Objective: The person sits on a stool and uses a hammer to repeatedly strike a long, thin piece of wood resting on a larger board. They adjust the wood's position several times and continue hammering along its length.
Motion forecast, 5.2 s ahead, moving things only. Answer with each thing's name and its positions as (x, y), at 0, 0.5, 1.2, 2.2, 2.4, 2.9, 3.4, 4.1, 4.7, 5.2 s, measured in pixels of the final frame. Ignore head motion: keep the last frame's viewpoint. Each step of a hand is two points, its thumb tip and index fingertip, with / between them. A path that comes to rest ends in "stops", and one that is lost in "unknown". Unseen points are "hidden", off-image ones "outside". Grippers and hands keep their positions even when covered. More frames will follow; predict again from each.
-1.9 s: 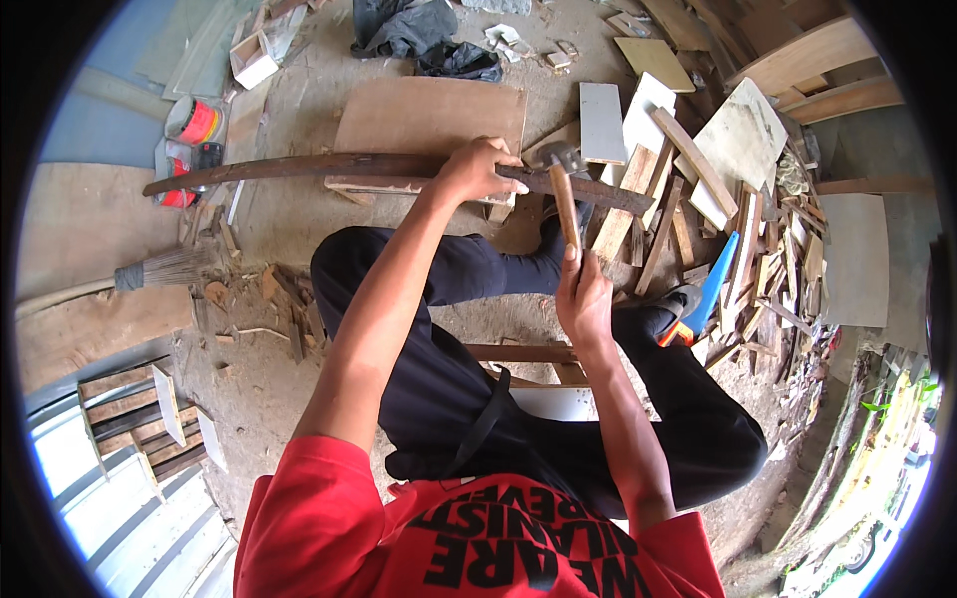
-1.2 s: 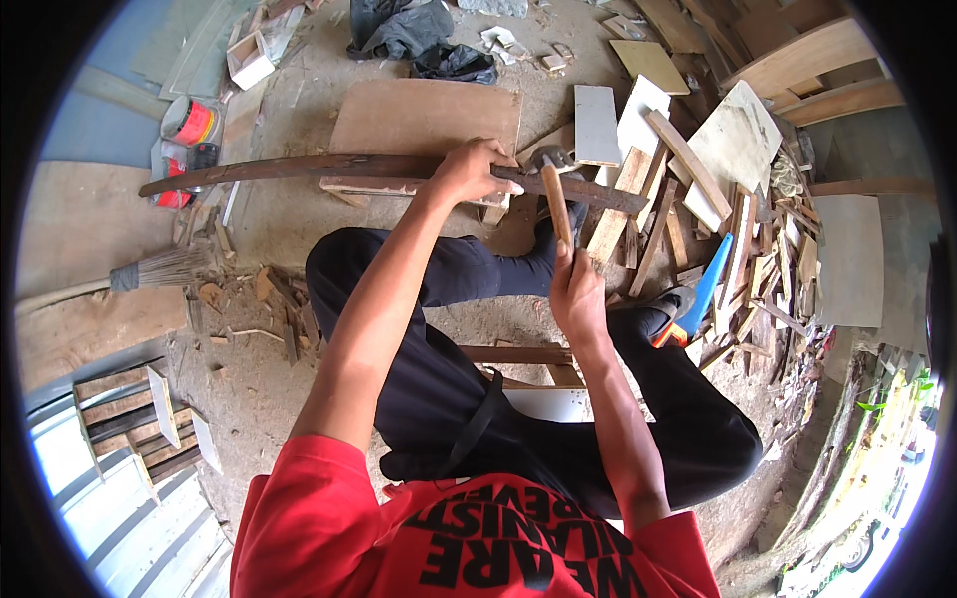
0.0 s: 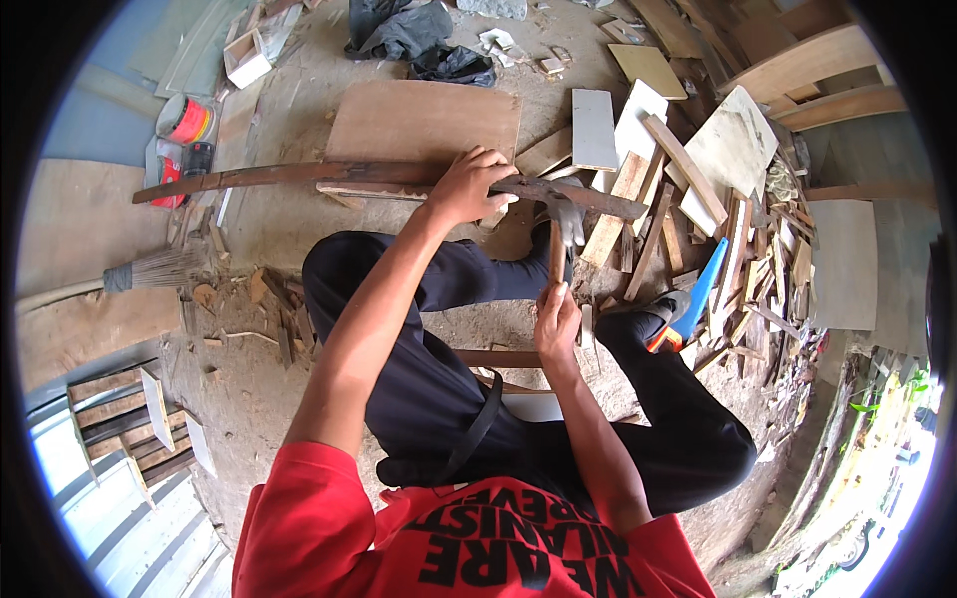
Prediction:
claw hammer with wooden handle: (559, 248) (546, 253) (540, 253) (572, 235) (577, 244) (542, 220) (616, 247) (606, 258) (620, 303) (626, 289)
long thin dark wooden strip: (396, 173) (400, 179) (400, 178) (397, 176) (400, 175) (401, 172) (398, 172) (457, 167) stops
left hand: (511, 203)/(513, 171) (507, 204)/(505, 176) (509, 201)/(505, 175) (510, 198)/(505, 171) (510, 197)/(505, 172) (508, 196)/(505, 170) (513, 197)/(509, 170) (532, 248)/(530, 240) (506, 232)/(499, 226) (550, 277)/(549, 276)
right hand: (557, 282)/(544, 301) (549, 280)/(532, 306) (540, 283)/(531, 306) (583, 265)/(552, 297) (579, 267)/(549, 296) (549, 252)/(537, 286) (587, 265)/(574, 293) (585, 281)/(575, 298) (590, 319)/(572, 338) (593, 298)/(581, 314)

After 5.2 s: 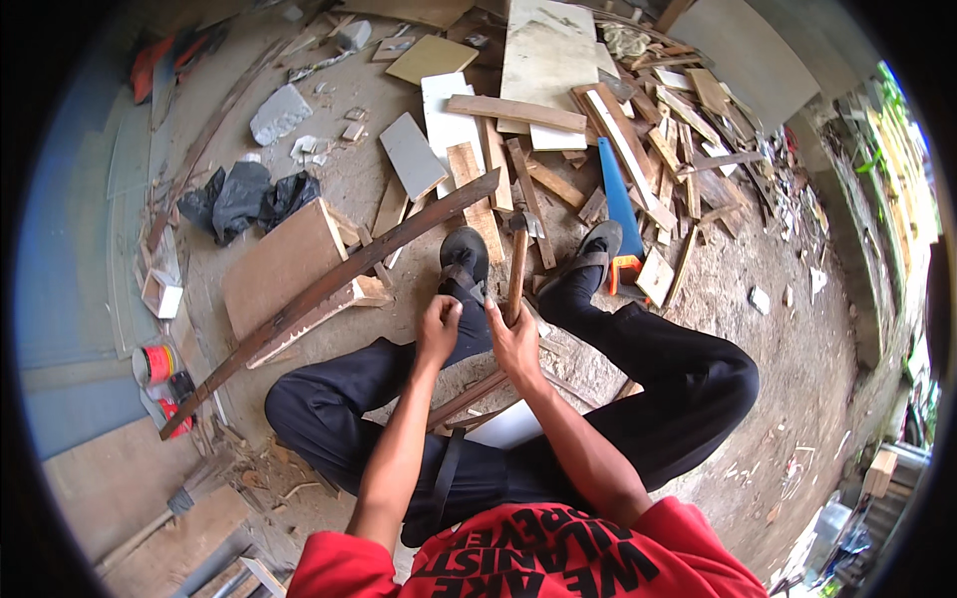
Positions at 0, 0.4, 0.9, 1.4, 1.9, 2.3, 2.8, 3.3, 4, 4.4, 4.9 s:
claw hammer with wooden handle: (517, 269) (523, 280) (600, 269) (660, 283) (595, 261) (531, 278) (494, 297) (503, 298) (455, 295) (437, 282) (479, 260)
long thin dark wooden strip: (325, 286) (325, 286) (325, 286) (325, 286) (303, 301) (298, 304) (345, 273) (354, 269) (349, 278) stops
left hand: (457, 306)/(457, 306) (489, 332)/(489, 326) (492, 345)/(489, 349) (651, 186)/(643, 170) (353, 298)/(328, 274) (317, 314)/(292, 297) (364, 280)/(348, 264) (351, 289)/(316, 259) (364, 287)/(340, 270) (368, 284)/(344, 266) (391, 269)/(363, 254)
right hand: (489, 302)/(498, 320) (506, 316)/(516, 329) (573, 284)/(566, 304) (637, 279)/(626, 299) (568, 273)/(565, 297) (513, 307)/(514, 324) (479, 333)/(501, 348) (491, 334)/(508, 347) (465, 332)/(468, 352) (448, 303)/(444, 325) (478, 304)/(486, 277)

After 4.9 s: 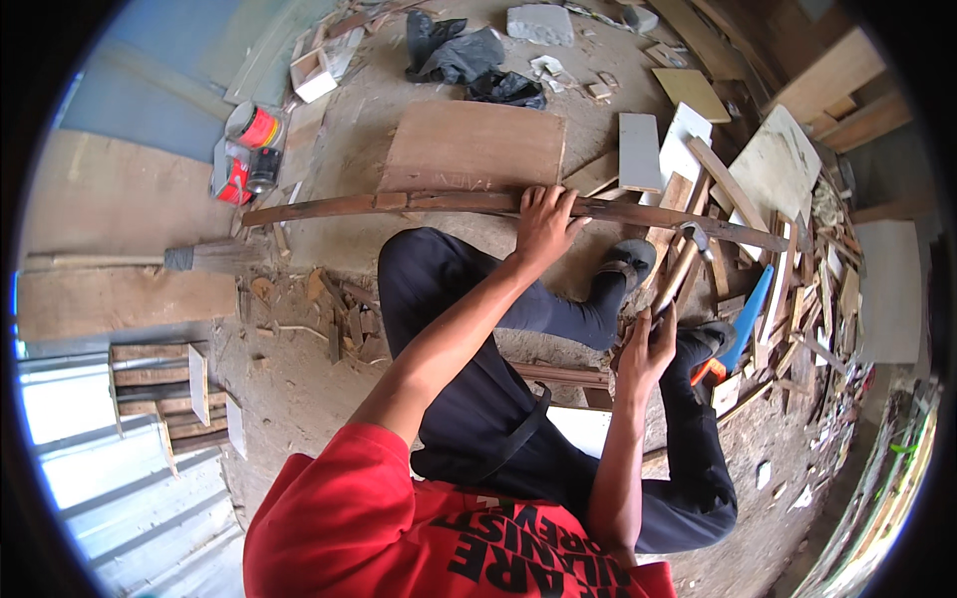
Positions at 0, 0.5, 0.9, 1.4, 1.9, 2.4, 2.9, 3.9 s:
claw hammer with wooden handle: (673, 280) (680, 250) (665, 203) (632, 162) (569, 185) (587, 188) (568, 186) (580, 175)
long thin dark wooden strip: (531, 203) (520, 200) (506, 199) (521, 201) stops
left hand: (586, 222)/(575, 191) (548, 174)/(532, 179) (543, 177)/(532, 182) (533, 179)/(524, 183) (531, 199)/(522, 189) (537, 189)/(525, 187) (528, 195)/(518, 190) (523, 172)/(513, 171)
right hand: (648, 310)/(663, 294) (681, 285)/(673, 258) (676, 194)/(681, 184) (607, 146)/(626, 152) (531, 188)/(539, 176) (546, 189)/(561, 179) (520, 178)/(536, 178) (527, 173)/(560, 175)

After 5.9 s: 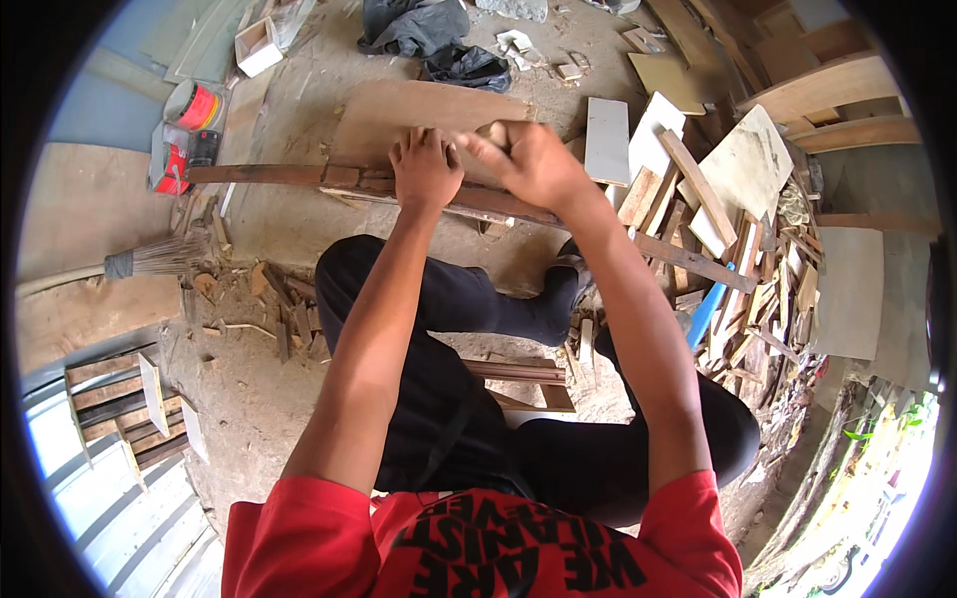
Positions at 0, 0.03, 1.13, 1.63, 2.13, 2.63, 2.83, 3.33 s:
claw hammer with wooden handle: (538, 172) (535, 176) (527, 172) (515, 201) (513, 188) (623, 177) (583, 180) (511, 187)
left hand: (451, 149)/(441, 141) (453, 149)/(442, 141) (407, 135)/(390, 126) (396, 125)/(390, 126) (401, 130)/(394, 132) stops
right hand: (468, 144)/(512, 162) (460, 149)/(501, 162) (511, 185)/(537, 184) (445, 198)/(476, 165) (464, 194)/(488, 170) (590, 156)/(599, 165) (547, 179)/(557, 173) (461, 173)/(500, 173)

